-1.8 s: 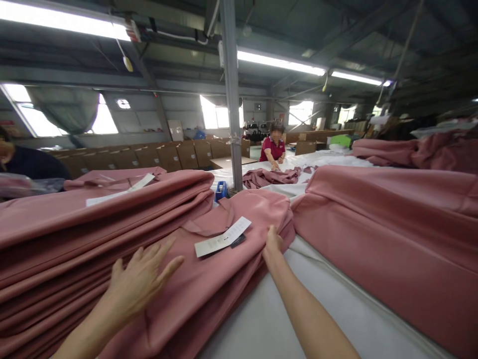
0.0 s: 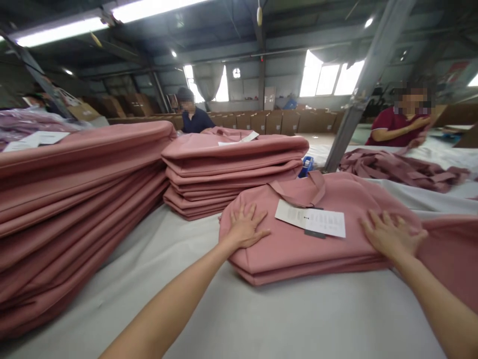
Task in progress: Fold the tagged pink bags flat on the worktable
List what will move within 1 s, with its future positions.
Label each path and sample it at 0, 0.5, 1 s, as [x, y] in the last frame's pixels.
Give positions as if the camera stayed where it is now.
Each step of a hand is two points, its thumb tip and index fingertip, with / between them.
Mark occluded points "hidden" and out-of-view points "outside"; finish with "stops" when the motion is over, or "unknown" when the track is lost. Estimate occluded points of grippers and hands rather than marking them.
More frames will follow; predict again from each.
right hand: [360, 220]/[366, 212] [315, 236]/[313, 218] [286, 254]/[286, 235]

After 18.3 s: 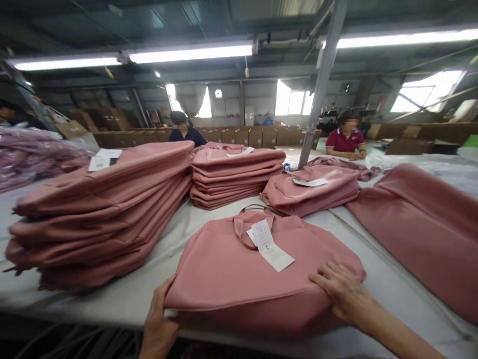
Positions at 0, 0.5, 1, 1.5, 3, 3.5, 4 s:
pink bag with paper tags: [265, 269] [272, 262] [279, 261] [277, 259] [277, 272] [276, 266] [286, 266]
left hand: [192, 300]/[173, 277] [199, 262]/[191, 259] [210, 254]/[197, 256] [197, 302]/[200, 290] outside/[253, 346] unknown
right hand: [335, 296]/[311, 281] [349, 273]/[335, 272] [304, 289]/[296, 266] [298, 253]/[307, 259] [285, 276]/[280, 278] [295, 307]/[272, 289] [297, 308]/[274, 288]

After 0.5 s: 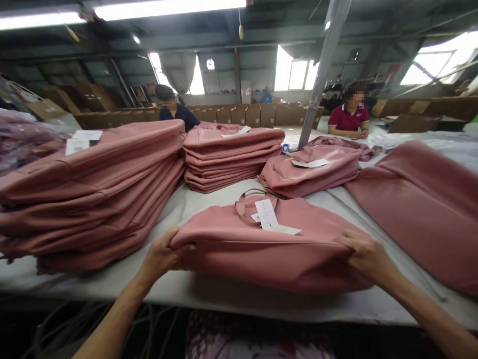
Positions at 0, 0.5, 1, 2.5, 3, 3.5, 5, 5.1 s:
pink bag with paper tags: [269, 244] [276, 244] [274, 242] [273, 254] [272, 247] [282, 248] [258, 243] [256, 241]
left hand: [195, 246]/[187, 244] [204, 239]/[192, 241] [194, 283]/[198, 272] [240, 339]/[249, 320] unknown
right hand: [344, 253]/[330, 253] [300, 269]/[292, 248] [295, 236]/[304, 241] [281, 258]/[276, 260] [291, 284]/[269, 269] [292, 284]/[270, 268] [270, 273]/[260, 259] [267, 274]/[260, 259]

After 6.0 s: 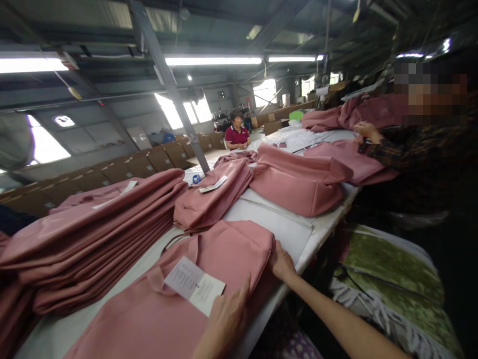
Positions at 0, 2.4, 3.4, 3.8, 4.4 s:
pink bag with paper tags: [183, 304] [201, 298] [188, 299] [186, 296] [192, 304]
left hand: [237, 308]/[244, 274] outside outside outside outside
right hand: [271, 254]/[270, 243] outside outside outside outside

